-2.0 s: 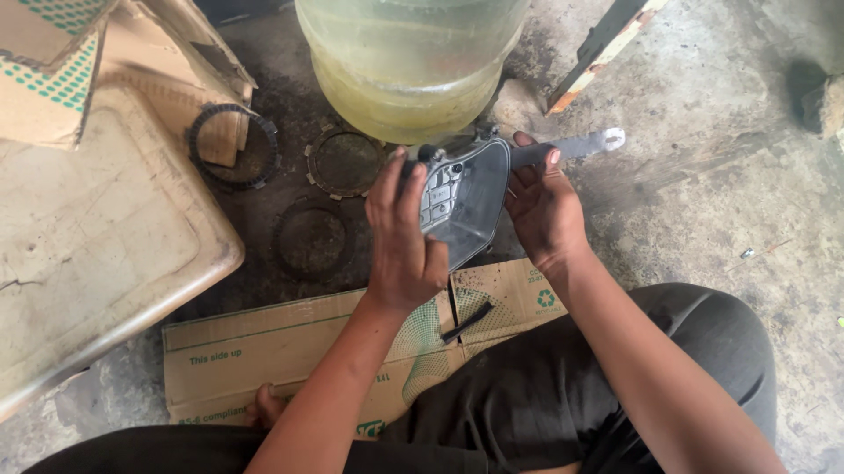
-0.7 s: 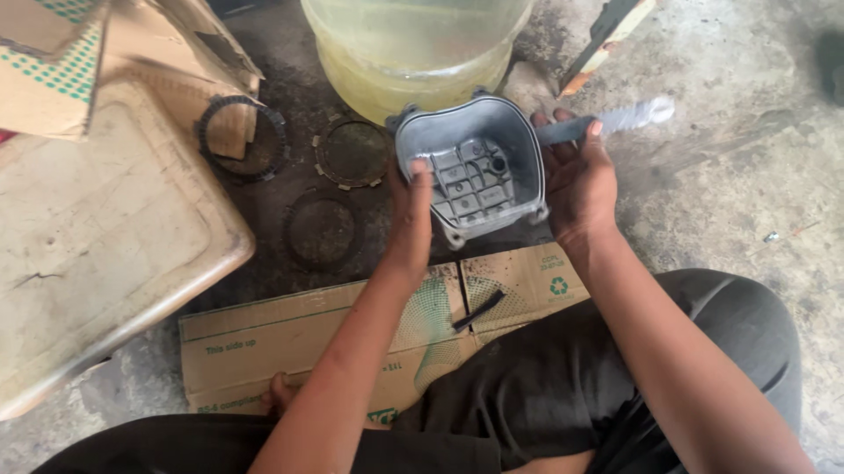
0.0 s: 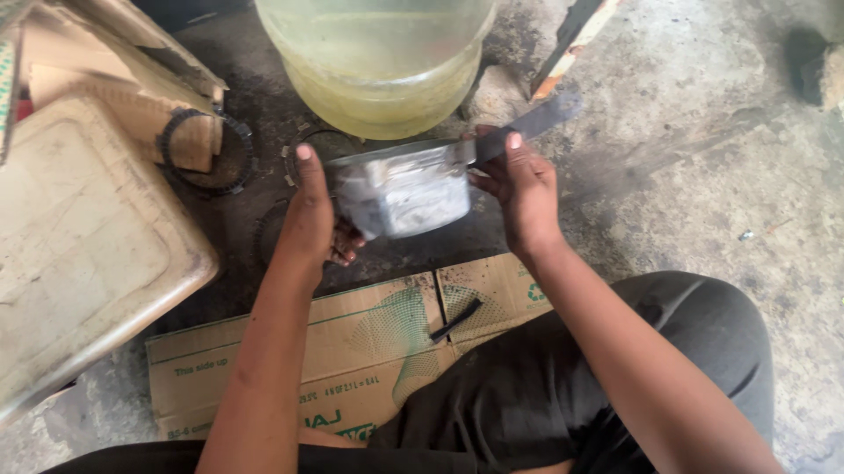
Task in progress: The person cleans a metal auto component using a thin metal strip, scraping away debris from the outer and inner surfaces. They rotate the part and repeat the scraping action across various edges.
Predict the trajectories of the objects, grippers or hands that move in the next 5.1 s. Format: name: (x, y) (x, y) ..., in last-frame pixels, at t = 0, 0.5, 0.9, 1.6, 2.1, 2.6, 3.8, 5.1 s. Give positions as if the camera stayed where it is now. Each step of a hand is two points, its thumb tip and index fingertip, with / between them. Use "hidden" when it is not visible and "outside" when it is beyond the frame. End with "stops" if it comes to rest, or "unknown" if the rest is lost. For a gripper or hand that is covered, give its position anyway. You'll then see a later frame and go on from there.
silver metal engine cover: (402, 188) (399, 190) (418, 199) (405, 197) (404, 200) (400, 196) stops
thin metal strip (hacksaw blade): (527, 126) (527, 131) (513, 129) (548, 119) (529, 134) (530, 138) (538, 139) (528, 138)
left hand: (298, 146)/(364, 209) (324, 163)/(329, 117) (392, 190)/(382, 182) (401, 186)/(388, 202) (395, 187)/(387, 202) (393, 183)/(382, 200) (384, 176)/(376, 196) (386, 181)/(379, 200)
right hand: (516, 134)/(481, 130) (524, 134)/(482, 138) (488, 145)/(464, 150) (512, 126)/(506, 122) (510, 134)/(503, 149) (493, 154)/(502, 168) (497, 148)/(497, 156) (495, 153)/(490, 162)

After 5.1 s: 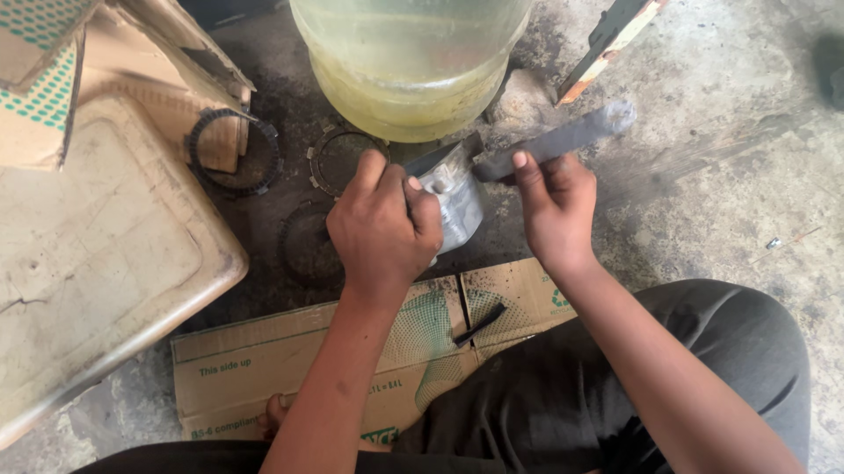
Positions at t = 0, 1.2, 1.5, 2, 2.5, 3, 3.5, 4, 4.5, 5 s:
thin metal strip (hacksaw blade): (555, 142) (562, 139) (575, 140) (546, 152) (538, 160) (545, 169) (541, 173) (540, 162) stops
left hand: (413, 184)/(405, 203) (415, 185)/(405, 205) (419, 190)/(407, 204) (424, 189)/(412, 204) (424, 190)/(412, 204) (419, 190)/(410, 204) (427, 194)/(413, 207) (422, 189)/(412, 201) (423, 192)/(411, 202) (419, 186)/(409, 194)
right hand: (521, 156)/(515, 165) (525, 152)/(527, 169) (546, 149)/(538, 163) (538, 151)/(524, 162) (532, 155)/(524, 167) (545, 159)/(536, 168) (537, 163)/(530, 171) (537, 161)/(535, 169) (535, 156)/(531, 164) (530, 159)/(523, 162)

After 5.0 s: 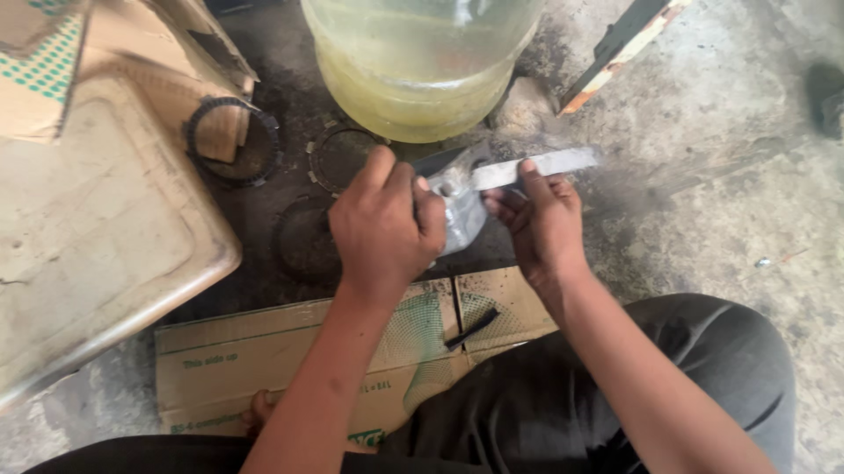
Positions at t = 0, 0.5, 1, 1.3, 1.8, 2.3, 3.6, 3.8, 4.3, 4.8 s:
thin metal strip (hacksaw blade): (534, 167) (551, 173) (541, 168) (542, 170) (547, 171) (547, 170) (541, 183) (577, 171) (555, 167) (550, 161)
right hand: (529, 163)/(522, 166) (541, 164)/(537, 170) (534, 162)/(532, 169) (535, 163)/(532, 172) (539, 165)/(537, 174) (540, 164)/(536, 174) (513, 170)/(512, 170) (528, 171)/(521, 176) (526, 166)/(524, 170) (544, 156)/(532, 157)

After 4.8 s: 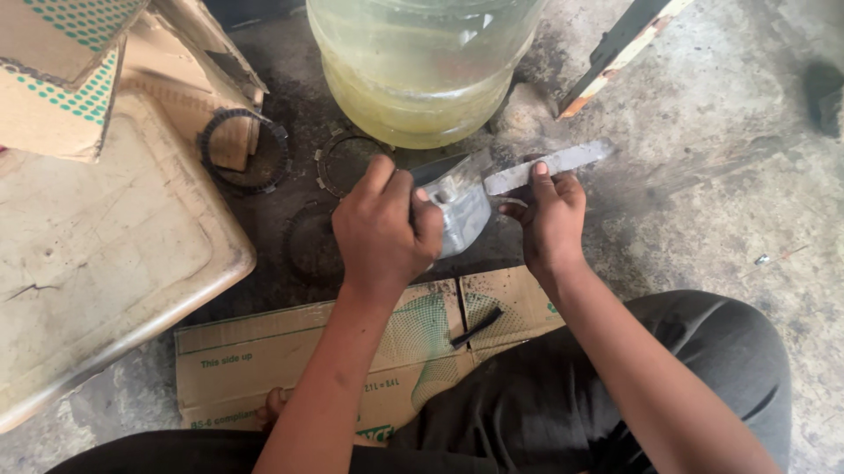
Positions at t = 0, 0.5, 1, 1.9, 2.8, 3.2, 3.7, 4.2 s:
silver metal engine cover: (427, 205) (430, 206) (429, 215) (430, 210) (439, 217) (436, 212) (380, 197) (389, 197)
thin metal strip (hacksaw blade): (549, 166) (547, 161) (544, 169) (552, 168) (571, 172) (585, 162) (509, 172) (495, 184)
left hand: (418, 195)/(407, 205) (419, 198)/(405, 209) (425, 207)/(409, 211) (432, 201)/(416, 209) (441, 213)/(422, 217) (432, 226)/(426, 190) (294, 158)/(317, 159) (336, 142)/(358, 167)
right hand: (543, 162)/(531, 162) (538, 157)/(533, 159) (534, 165)/(530, 168) (542, 165)/(539, 168) (564, 167)/(557, 167) (576, 154)/(570, 159) (495, 174)/(488, 176) (489, 186)/(483, 189)

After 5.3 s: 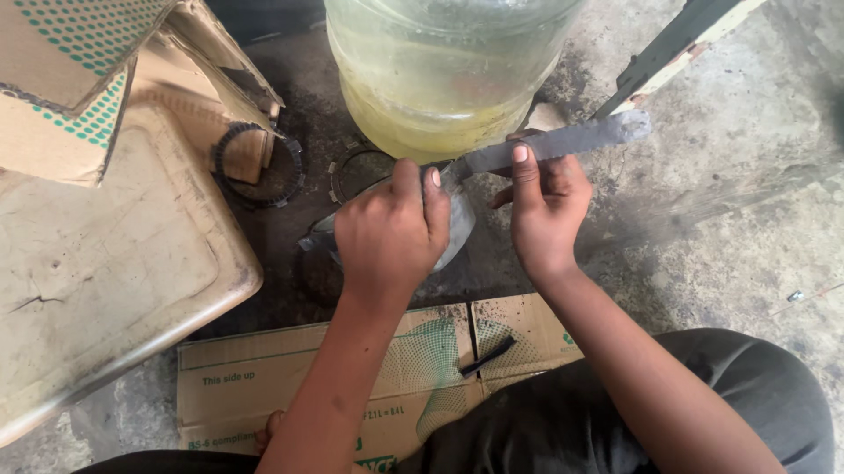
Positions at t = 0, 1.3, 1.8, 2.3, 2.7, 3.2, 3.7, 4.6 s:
thin metal strip (hacksaw blade): (557, 144) (535, 159) (500, 219) (545, 152) (531, 154) (549, 166) (567, 141) hidden
left hand: (431, 177)/(419, 186) (414, 180)/(411, 190) (417, 183)/(417, 195) (412, 176)/(408, 179) (428, 179)/(421, 183) (442, 188)/(432, 204) (413, 178)/(409, 179) (444, 197)/(434, 204)
right hand: (522, 151)/(518, 144) (501, 169)/(504, 181) (472, 199)/(468, 195) (505, 164)/(502, 169) (497, 176)/(491, 190) (508, 174)/(506, 173) (531, 154)/(521, 162) (524, 163)/(522, 146)

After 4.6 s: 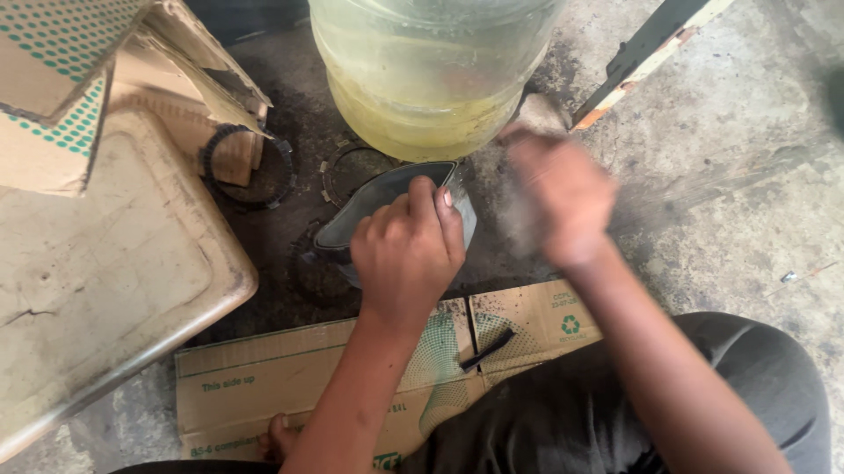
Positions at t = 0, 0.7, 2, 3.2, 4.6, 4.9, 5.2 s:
thin metal strip (hacksaw blade): hidden (545, 150) (548, 158) (532, 163) (574, 130) (599, 119) (583, 112)
left hand: (441, 192)/(430, 199) (429, 184)/(421, 189) (396, 188)/(390, 184) (426, 196)/(420, 206) (431, 199)/(420, 218) stops
right hand: (520, 155)/(517, 138) (488, 171)/(492, 169) (513, 170)/(516, 151) (514, 153)/(506, 160) (542, 139)/(535, 168) (564, 131)/(552, 149) (549, 129)/(540, 134)

